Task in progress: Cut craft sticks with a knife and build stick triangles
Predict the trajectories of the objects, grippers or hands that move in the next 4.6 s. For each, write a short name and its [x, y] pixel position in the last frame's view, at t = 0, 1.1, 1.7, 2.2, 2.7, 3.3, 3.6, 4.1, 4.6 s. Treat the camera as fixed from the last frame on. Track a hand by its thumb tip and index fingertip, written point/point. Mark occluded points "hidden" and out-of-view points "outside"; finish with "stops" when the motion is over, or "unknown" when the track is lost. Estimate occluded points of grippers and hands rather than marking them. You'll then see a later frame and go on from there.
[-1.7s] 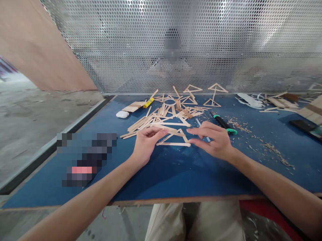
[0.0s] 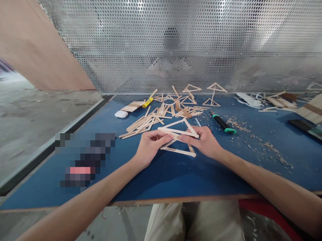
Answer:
craft stick triangle with short stub: [181, 129] [182, 129] [182, 129] [181, 130] [181, 131] [183, 129] [181, 130] [180, 131] [174, 123]
right hand: [181, 139]/[182, 141] [181, 139]/[184, 141] [181, 139]/[184, 141] [180, 140]/[181, 141] [179, 141]/[180, 141] [181, 138]/[183, 141] [180, 141]/[179, 141] [179, 141]/[179, 142] [185, 133]/[182, 136]

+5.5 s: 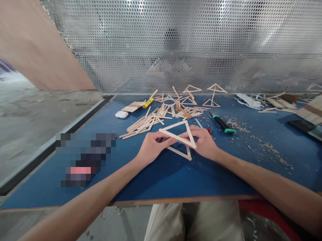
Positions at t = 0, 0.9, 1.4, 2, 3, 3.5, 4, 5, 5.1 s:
craft stick triangle with crossbar: [180, 149] [175, 143] [174, 141] [174, 141] [174, 152] [175, 152] [166, 156] stops
craft stick triangle with short stub: [181, 133] [172, 122] [171, 122] [171, 123] [183, 137] [188, 140] [195, 152] stops
left hand: [176, 140]/[175, 140] [170, 132]/[170, 133] [169, 131]/[169, 132] [170, 132]/[169, 133] [174, 142]/[174, 142] [175, 143]/[175, 142] [163, 150]/[162, 151] [161, 152]/[160, 152] [162, 152]/[160, 152]
right hand: [180, 141]/[177, 140] [190, 136]/[188, 131] [188, 143]/[185, 130] [189, 143]/[185, 131] [182, 143]/[174, 126] [182, 135]/[182, 138] [206, 141]/[205, 143] [203, 146]/[202, 147] [203, 146]/[203, 145]

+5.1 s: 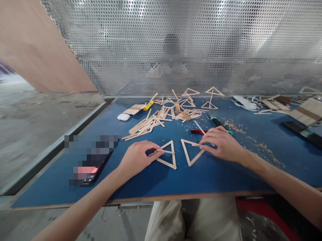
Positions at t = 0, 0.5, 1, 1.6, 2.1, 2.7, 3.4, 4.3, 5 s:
small craft stick piece: hidden hidden hidden [196, 107] [191, 113] [189, 113] [183, 118] [186, 119] [176, 109]
left hand: [163, 152]/[161, 152] [166, 126]/[163, 130] [178, 128]/[179, 125] [161, 108]/[164, 111] [154, 112]/[156, 107] [176, 112]/[177, 114] [183, 117]/[183, 119] [187, 124]/[187, 125] [177, 109]/[178, 110]
right hand: [202, 146]/[201, 146] [194, 121]/[193, 121] [189, 127]/[192, 129] [199, 106]/[197, 109] [193, 113]/[190, 115] [192, 116]/[190, 117] [186, 121]/[184, 123] [189, 116]/[187, 119] [201, 136]/[202, 132]

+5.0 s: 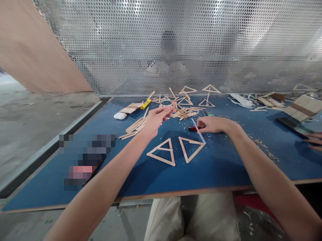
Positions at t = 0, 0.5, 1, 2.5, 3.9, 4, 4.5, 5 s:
black and green utility knife: [211, 116] [214, 120] [217, 122] [190, 113] [200, 105] stops
red lighter: [196, 129] [203, 123] stops
small craft stick piece: [173, 107] [173, 108] [172, 108] [170, 112] [184, 112] [184, 112] [185, 113] [184, 115]
left hand: [173, 106]/[174, 108] [174, 108]/[175, 109] [173, 108]/[173, 108] [170, 111]/[168, 116] [185, 113]/[185, 120] [186, 114]/[185, 120] [186, 115]/[185, 118] [187, 118]/[186, 121]
right hand: [198, 134]/[199, 129] [200, 126]/[202, 124] [215, 124]/[218, 123] [192, 116]/[185, 106] [187, 112]/[183, 113] [187, 112]/[184, 113] stops

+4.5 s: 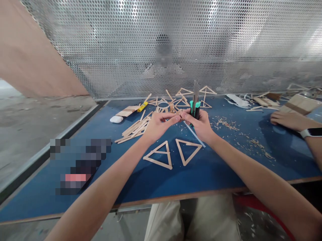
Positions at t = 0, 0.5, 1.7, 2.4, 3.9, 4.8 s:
black and green utility knife: [195, 108] [196, 108] [207, 101] [202, 110] [194, 107] [189, 110]
small craft stick piece: [180, 115] [180, 117] [178, 121] [170, 120] [179, 114] [179, 117]
left hand: [181, 118]/[181, 120] [183, 120]/[182, 124] [180, 122]/[180, 126] [170, 121]/[170, 123] [175, 117]/[176, 116] [180, 118]/[179, 117]
right hand: [183, 114]/[181, 117] [184, 113]/[182, 115] [197, 103]/[194, 101] [194, 110]/[191, 109] [184, 113]/[185, 115] [180, 118]/[183, 120]

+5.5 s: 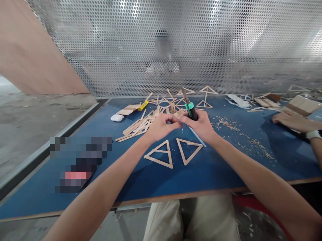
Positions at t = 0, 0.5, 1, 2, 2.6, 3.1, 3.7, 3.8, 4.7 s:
black and green utility knife: [191, 110] [198, 105] [191, 114] [197, 107] [198, 106] [192, 109] [201, 104] [196, 107] [191, 112]
small craft stick piece: [177, 118] [177, 117] [167, 110] [170, 113] [182, 116] [180, 114] [168, 107] [168, 107] [176, 115]
left hand: [182, 124]/[179, 128] [181, 119]/[177, 122] [167, 111]/[168, 113] [171, 113]/[171, 115] [181, 119]/[181, 121] [181, 117]/[179, 118] [170, 107]/[169, 108] [169, 107]/[169, 108] [176, 117]/[176, 119]
right hand: [180, 118]/[181, 121] [188, 109]/[188, 113] [188, 117]/[188, 111] [188, 113]/[191, 114] [188, 110]/[188, 115] [184, 114]/[184, 121] [198, 109]/[197, 98] [195, 113]/[193, 102] [186, 115]/[188, 119]

